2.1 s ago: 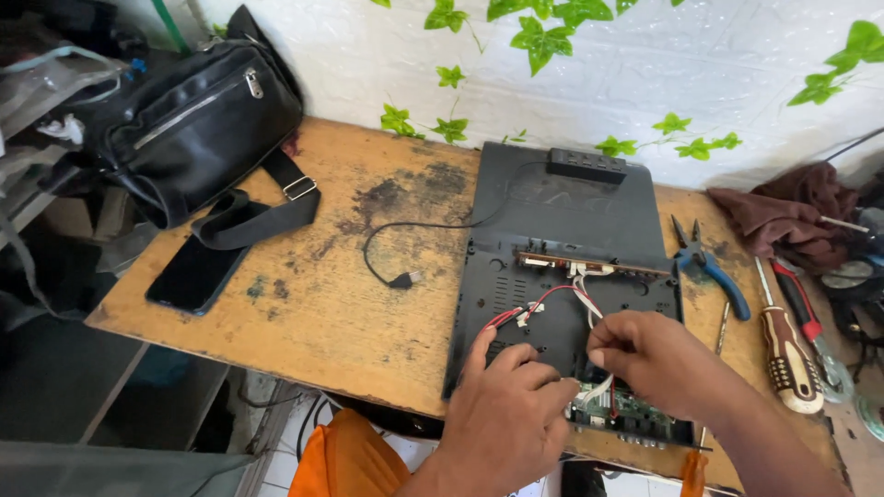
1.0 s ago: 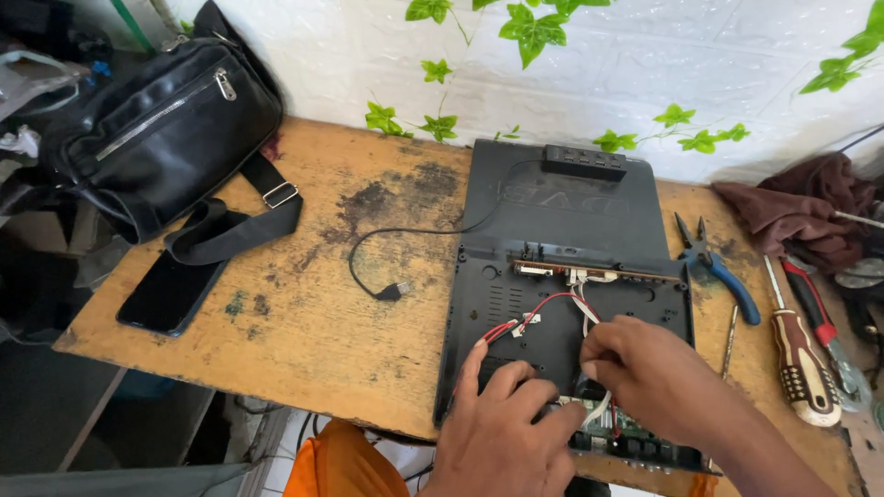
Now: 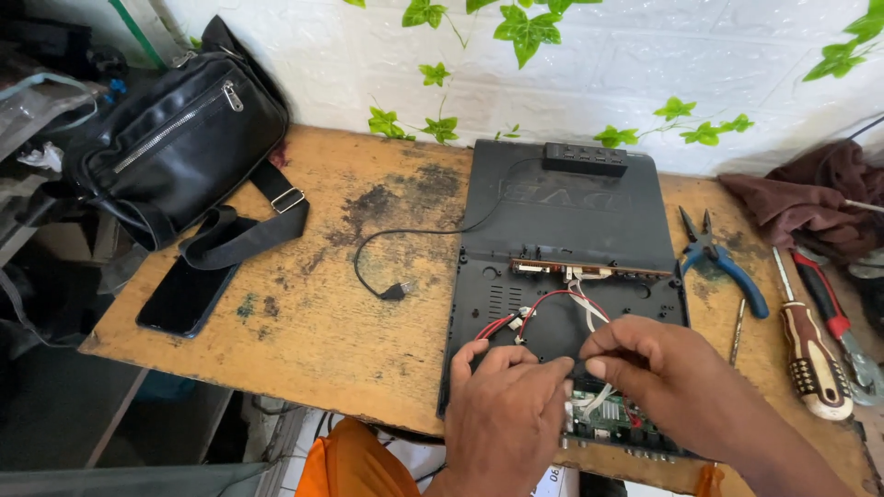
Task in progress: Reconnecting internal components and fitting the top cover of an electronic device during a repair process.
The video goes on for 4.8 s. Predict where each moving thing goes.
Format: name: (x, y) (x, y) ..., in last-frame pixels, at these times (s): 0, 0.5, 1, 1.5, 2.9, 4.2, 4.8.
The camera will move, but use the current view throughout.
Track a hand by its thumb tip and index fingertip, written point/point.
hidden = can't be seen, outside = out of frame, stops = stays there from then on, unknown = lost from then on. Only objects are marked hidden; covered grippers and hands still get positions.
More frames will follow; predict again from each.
small black plastic piece: (580, 370) (574, 358) (575, 362) (601, 378) (588, 366) hidden hidden
left hand: (563, 385)/(569, 369) (551, 363)/(561, 369) (556, 370)/(561, 378) (585, 443)/(580, 408) (592, 441)/(578, 415) (588, 453)/(583, 412) (592, 422)/(574, 407)
right hand: (595, 362)/(591, 372) (595, 354)/(588, 357) (594, 353)/(597, 367) (609, 354)/(613, 367) (599, 344)/(590, 349) (577, 368)/(583, 386) (573, 363)/(581, 379)

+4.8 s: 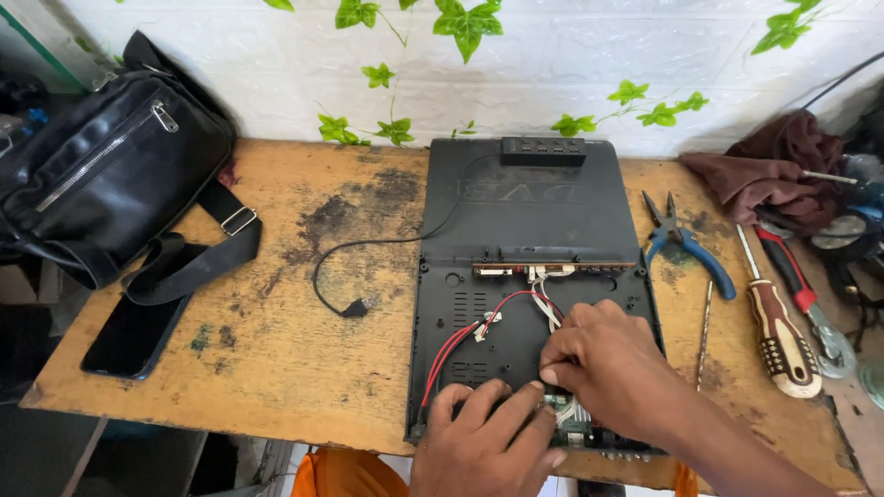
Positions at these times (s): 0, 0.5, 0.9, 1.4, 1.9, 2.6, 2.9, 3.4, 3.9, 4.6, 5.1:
left hand: (562, 434)/(544, 417) (563, 445)/(554, 416) (551, 451)/(540, 417) (541, 476)/(545, 434) (418, 325)/(412, 294) (423, 330)/(416, 296) (424, 329)/(416, 298) (423, 329)/(414, 297) (417, 326)/(411, 295) (525, 378)/(518, 372) (536, 366)/(537, 354)
right hand: (547, 365)/(556, 381) (548, 365)/(566, 384) (547, 366)/(566, 383) (548, 369)/(564, 370) (541, 374)/(573, 374) (542, 387)/(552, 379) (548, 386)/(560, 381) (570, 374)/(568, 375) (569, 375)/(568, 376) (567, 355)/(567, 365) (556, 365)/(565, 377)

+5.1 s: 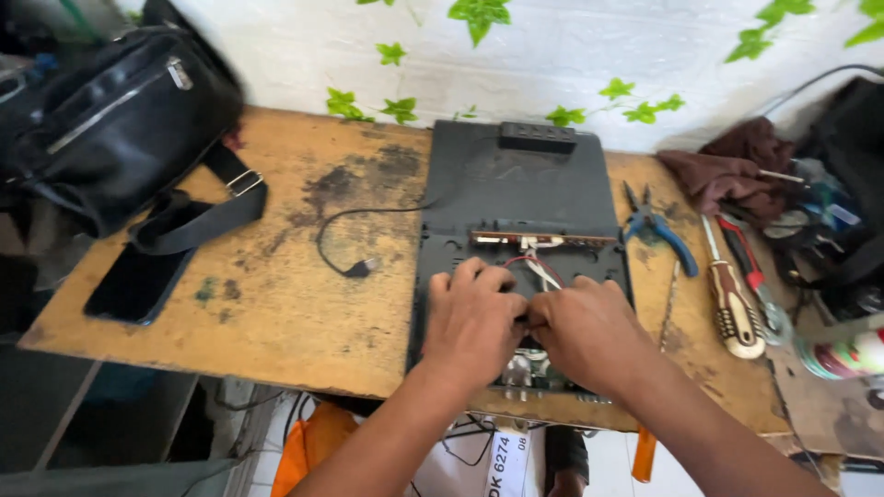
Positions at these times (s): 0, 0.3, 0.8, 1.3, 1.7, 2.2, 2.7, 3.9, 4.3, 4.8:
small black plastic piece: (524, 323) (521, 322) (526, 324) (525, 325) (525, 324) (533, 328) (534, 329) (545, 338) stops
left hand: (521, 327)/(522, 317) (525, 332)/(528, 320) (526, 334)/(529, 321) (531, 337)/(534, 323) (531, 337)/(532, 326) (522, 338)/(531, 320) (526, 339)/(531, 320) (381, 249)/(384, 245) stops
right hand: (539, 326)/(546, 337) (537, 322)/(541, 330) (537, 322)/(537, 326) (541, 321)/(531, 332) (543, 324)/(538, 329) (549, 327)/(545, 332) (547, 329)/(543, 334) (560, 338)/(555, 336) stops

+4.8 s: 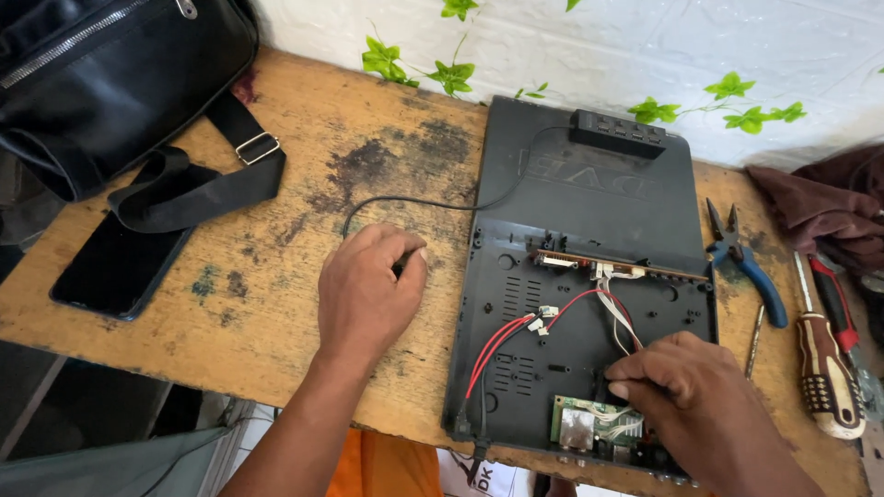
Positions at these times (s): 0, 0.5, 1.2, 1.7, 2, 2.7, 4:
right hand: (617, 385)/(612, 382) (618, 393)/(619, 397) (607, 395)/(609, 386) (606, 399)/(607, 386) (602, 396)/(608, 393) (598, 396)/(603, 393) (594, 387)/(604, 388)

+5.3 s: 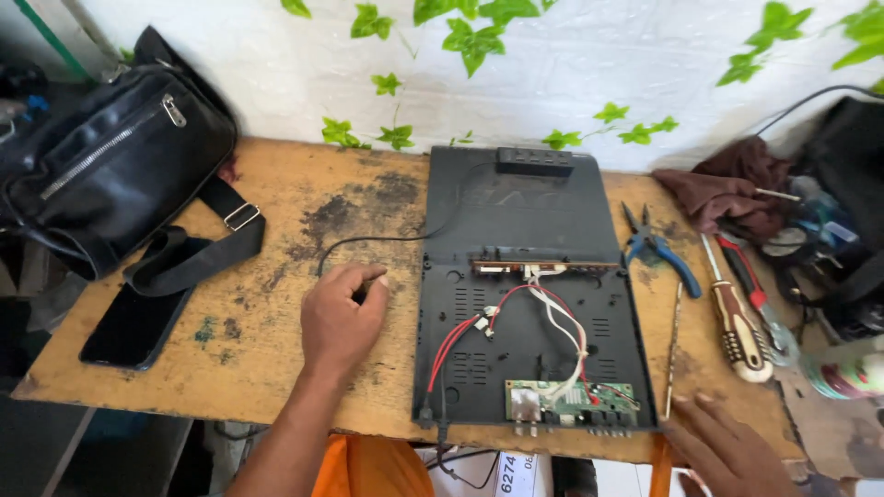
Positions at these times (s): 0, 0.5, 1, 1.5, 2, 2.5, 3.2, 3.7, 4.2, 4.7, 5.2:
long screwdriver with orange handle: (666, 425) (784, 410) (777, 360) (700, 362) (678, 341) (655, 335) (646, 311) (676, 297) (686, 307) (678, 316) (681, 325)
left hand: (382, 280)/(384, 271) (389, 281)/(386, 271) (386, 278)/(386, 270) (385, 280)/(387, 270) (384, 279)/(386, 270) (385, 279)/(386, 271) (400, 290)/(410, 281) (540, 379)/(546, 365) (527, 378)/(534, 379) (540, 379)/(543, 379) (529, 377)/(548, 362)
right hand: (683, 467)/(668, 422) (807, 434)/(786, 412) (844, 349)/(793, 340) (749, 346)/(723, 332) (656, 333)/(660, 316) (623, 338)/(617, 342) (616, 330)/(608, 333) (637, 323)/(630, 317) (643, 328)/(656, 361) (633, 338)/(632, 349) (632, 341)/(630, 348)

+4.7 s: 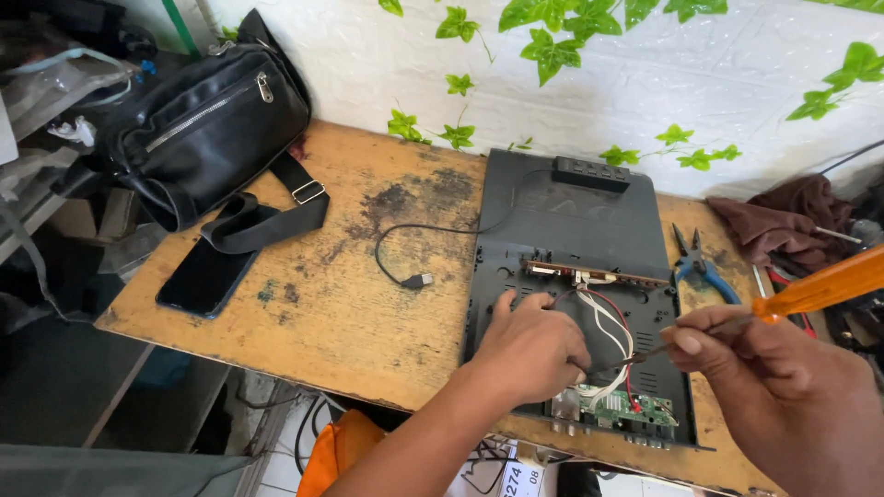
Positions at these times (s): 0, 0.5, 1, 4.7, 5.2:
long screwdriver with orange handle: (756, 313) (761, 321) (790, 343) hidden hidden
left hand: (581, 377)/(584, 378) (569, 375)/(589, 363) (577, 373)/(591, 371) (573, 364)/(601, 392) (577, 370)/(599, 395)

